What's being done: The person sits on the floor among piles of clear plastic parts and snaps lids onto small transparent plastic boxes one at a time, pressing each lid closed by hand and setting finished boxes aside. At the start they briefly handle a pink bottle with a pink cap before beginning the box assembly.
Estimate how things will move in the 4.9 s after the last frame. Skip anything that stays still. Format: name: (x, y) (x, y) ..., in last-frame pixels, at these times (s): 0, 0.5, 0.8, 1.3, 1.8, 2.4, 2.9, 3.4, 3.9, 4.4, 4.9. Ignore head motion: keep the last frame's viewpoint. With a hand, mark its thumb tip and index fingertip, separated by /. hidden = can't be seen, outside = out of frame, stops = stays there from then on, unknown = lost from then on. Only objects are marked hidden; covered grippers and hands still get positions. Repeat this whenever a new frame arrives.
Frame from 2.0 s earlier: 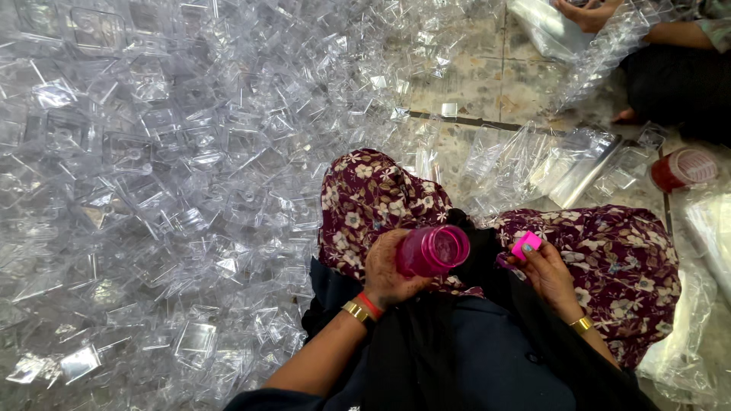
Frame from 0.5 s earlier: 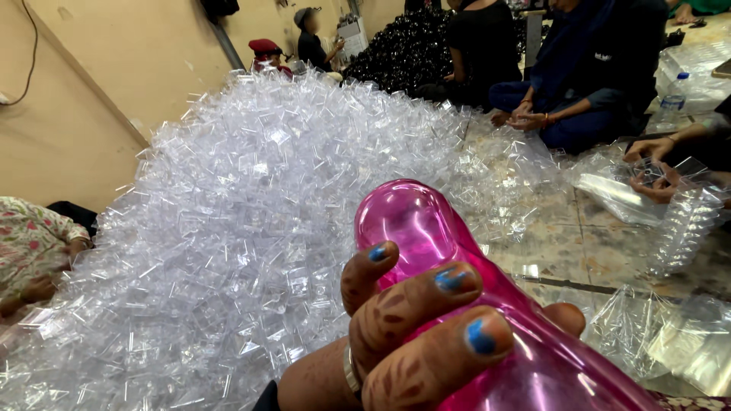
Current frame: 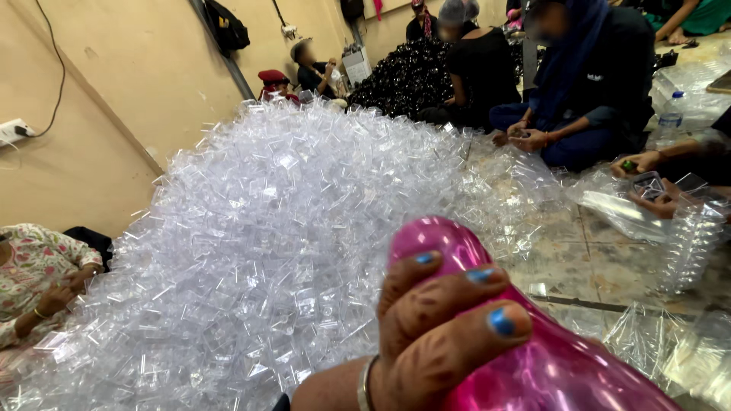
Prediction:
translucent pink bottle: (503, 331) outside outside outside outside outside outside outside outside outside outside
left hand: (548, 388)/(531, 311) outside/(534, 362) outside outside outside outside outside outside outside outside outside

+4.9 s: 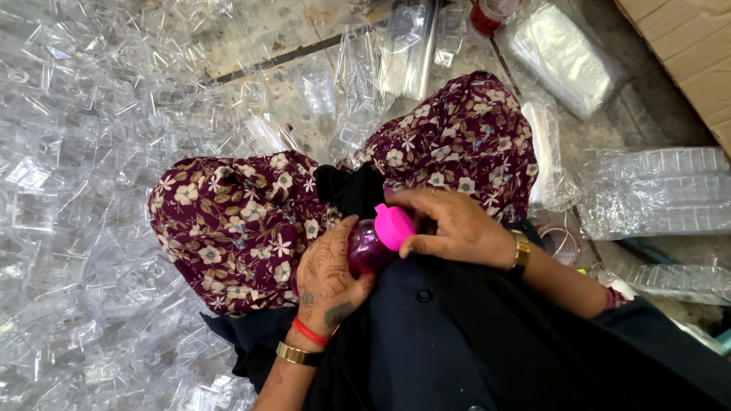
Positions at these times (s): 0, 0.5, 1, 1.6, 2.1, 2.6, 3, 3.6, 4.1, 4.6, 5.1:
translucent pink bottle: (364, 248) (349, 254) (357, 248) (476, 211) (661, 254) (624, 279) (602, 275) (616, 264) (632, 258) stops
bright pink bottle cap: (394, 227) (378, 239) (387, 229) (580, 195) outside (682, 274) (643, 276) (671, 265) (699, 266) stops
left hand: (367, 271)/(355, 217) (361, 278)/(344, 220) (372, 274)/(358, 212) (344, 186)/(338, 162) (300, 164)/(284, 168) (307, 163)/(291, 169) (329, 167)/(320, 184) (380, 152)/(364, 165) (377, 170)/(363, 184) (258, 153)/(267, 145) (281, 150)/(262, 108)
right hand: (401, 253)/(388, 202) (406, 269)/(389, 197) (416, 282)/(407, 196) (540, 223)/(556, 183) (704, 256)/outside (640, 275)/(676, 272) (618, 281)/(653, 275) (642, 266)/(683, 254) (587, 199)/(621, 168) (386, 138)/(384, 133) (362, 190)/(347, 189)

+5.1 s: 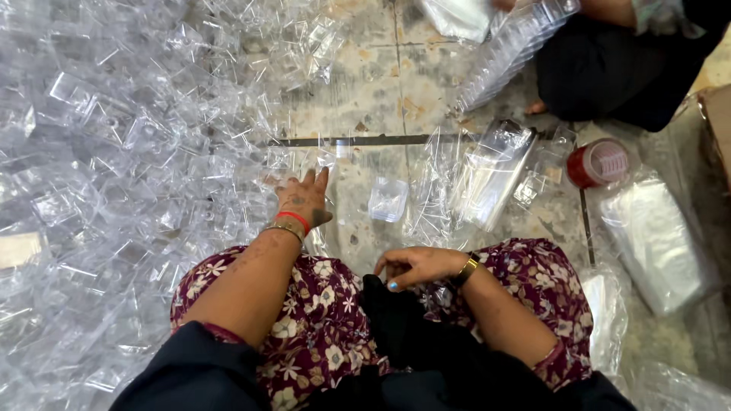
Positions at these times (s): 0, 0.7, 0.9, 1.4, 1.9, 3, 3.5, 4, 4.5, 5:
neon green cutter: hidden hidden hidden hidden hidden outside outside outside (437, 327) (489, 335)
clear square plastic cup: hidden (287, 157) (300, 194) (375, 252) (353, 285) (317, 307) (429, 333) (405, 306) (401, 309) (428, 330)
left hand: (326, 214)/(323, 166) (290, 160)/(293, 158) (298, 189)/(305, 186) (357, 232)/(358, 230) (315, 225)/(305, 218) (321, 290)/(323, 284) (425, 347)/(419, 270) (376, 271)/(425, 236) (393, 304)/(413, 234) (393, 288)/(453, 258)
right hand: (391, 290)/(376, 277) (383, 291)/(359, 266) (376, 263)/(367, 226) (383, 264)/(369, 236) (356, 293)/(338, 264) outside outside outside (440, 328)/(462, 290) (473, 329)/(470, 321)

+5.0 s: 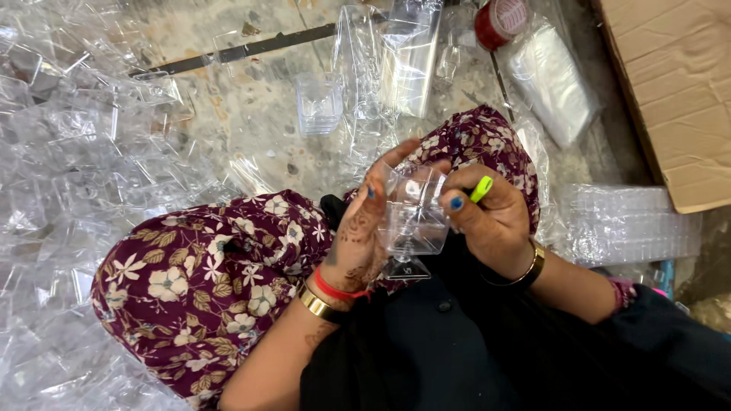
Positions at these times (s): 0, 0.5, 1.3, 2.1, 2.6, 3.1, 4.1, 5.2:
neon green cutter: (481, 190) (473, 192) (456, 220) (468, 208) (473, 209) (466, 225) (464, 231) (499, 223)
clear square plastic cup: (413, 217) (404, 206) (412, 216) (422, 209) (442, 251) (433, 265) (438, 268) (431, 262)
left hand: (370, 184)/(411, 142) (401, 250)/(386, 176) (436, 262)/(402, 202) (402, 208)/(414, 142) (426, 226)/(456, 187) (437, 222)/(455, 210) (441, 226)/(451, 233) (433, 223)/(459, 203)
right hand: (453, 200)/(446, 195) (472, 205)/(455, 190) (432, 254)/(442, 218) (446, 239)/(461, 212) (485, 295)/(475, 203) (487, 311)/(462, 217) (473, 313)/(462, 226) (465, 307)/(481, 241)

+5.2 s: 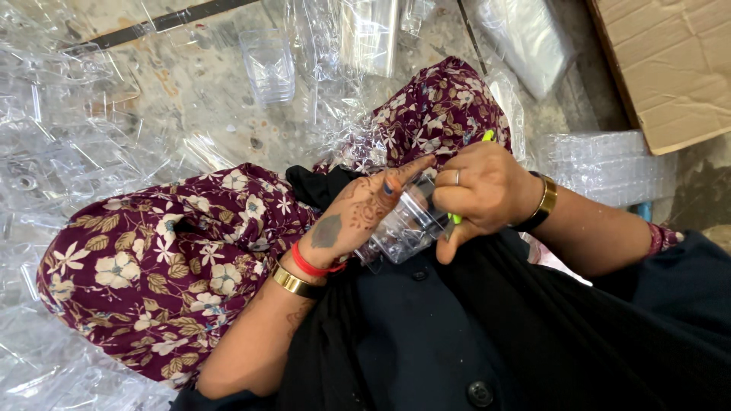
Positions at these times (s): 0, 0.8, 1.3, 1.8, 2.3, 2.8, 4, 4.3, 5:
neon green cutter: (471, 178) (428, 188) (427, 188) (427, 197) (462, 191) (439, 177) (444, 177) (375, 132) (354, 137)
clear square plastic cup: (404, 224) (411, 229) (413, 222) (409, 220) (414, 203) (420, 219) (390, 194) (217, 7) (269, 34)
left hand: (400, 182)/(430, 162) (406, 192)/(429, 178) (404, 193)/(424, 169) (399, 192)/(418, 154) (359, 225)/(399, 149) (366, 204)/(419, 167) (346, 159)/(367, 134) (224, 61)/outside (261, 68)/(251, 7)
right hand: (442, 265)/(454, 197) (434, 269)/(422, 188) (431, 261)/(423, 183) (423, 259)/(431, 189) (435, 250)/(452, 182) (439, 253)/(421, 174) (429, 151)/(435, 173) (367, 70)/(369, 103) (336, 94)/(340, 109)

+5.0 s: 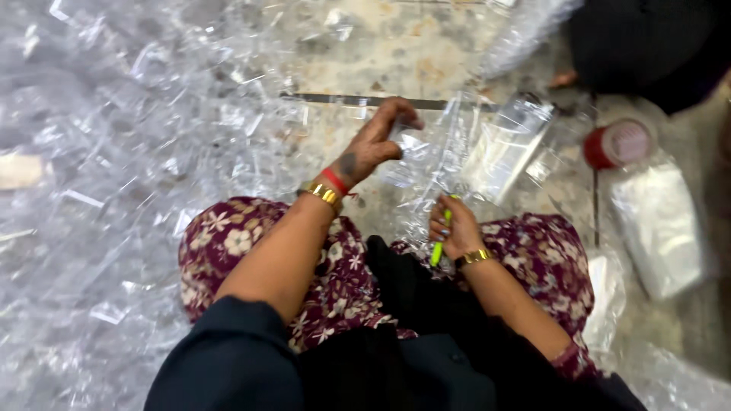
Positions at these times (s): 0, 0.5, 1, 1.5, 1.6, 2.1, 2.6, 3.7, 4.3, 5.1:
neon green cutter: (441, 234) (444, 228) (443, 225) (461, 225) (456, 233) (460, 254) (440, 258) (475, 271) (466, 281) (493, 281)
clear square plastic cup: hidden hidden (262, 88) (336, 153) (349, 183) (384, 231) (388, 265) (410, 246) (410, 243) (448, 254)
left hand: (395, 155)/(412, 114) (404, 144)/(422, 110) (280, 109)/(256, 76) (322, 155)/(331, 124) (330, 187)/(347, 150) (358, 221)/(390, 192) (371, 264)/(410, 205) (397, 279)/(388, 207) (409, 272)/(390, 187) (411, 322)/(430, 218)
right hand: (444, 193)/(442, 206) (446, 189)/(445, 202) (446, 181)/(446, 193) (484, 197)/(461, 198) (469, 211)/(453, 200) (464, 256)/(456, 242) (448, 267)/(438, 246) (480, 279)/(469, 257) (470, 290)/(463, 267) (485, 259)/(479, 252)

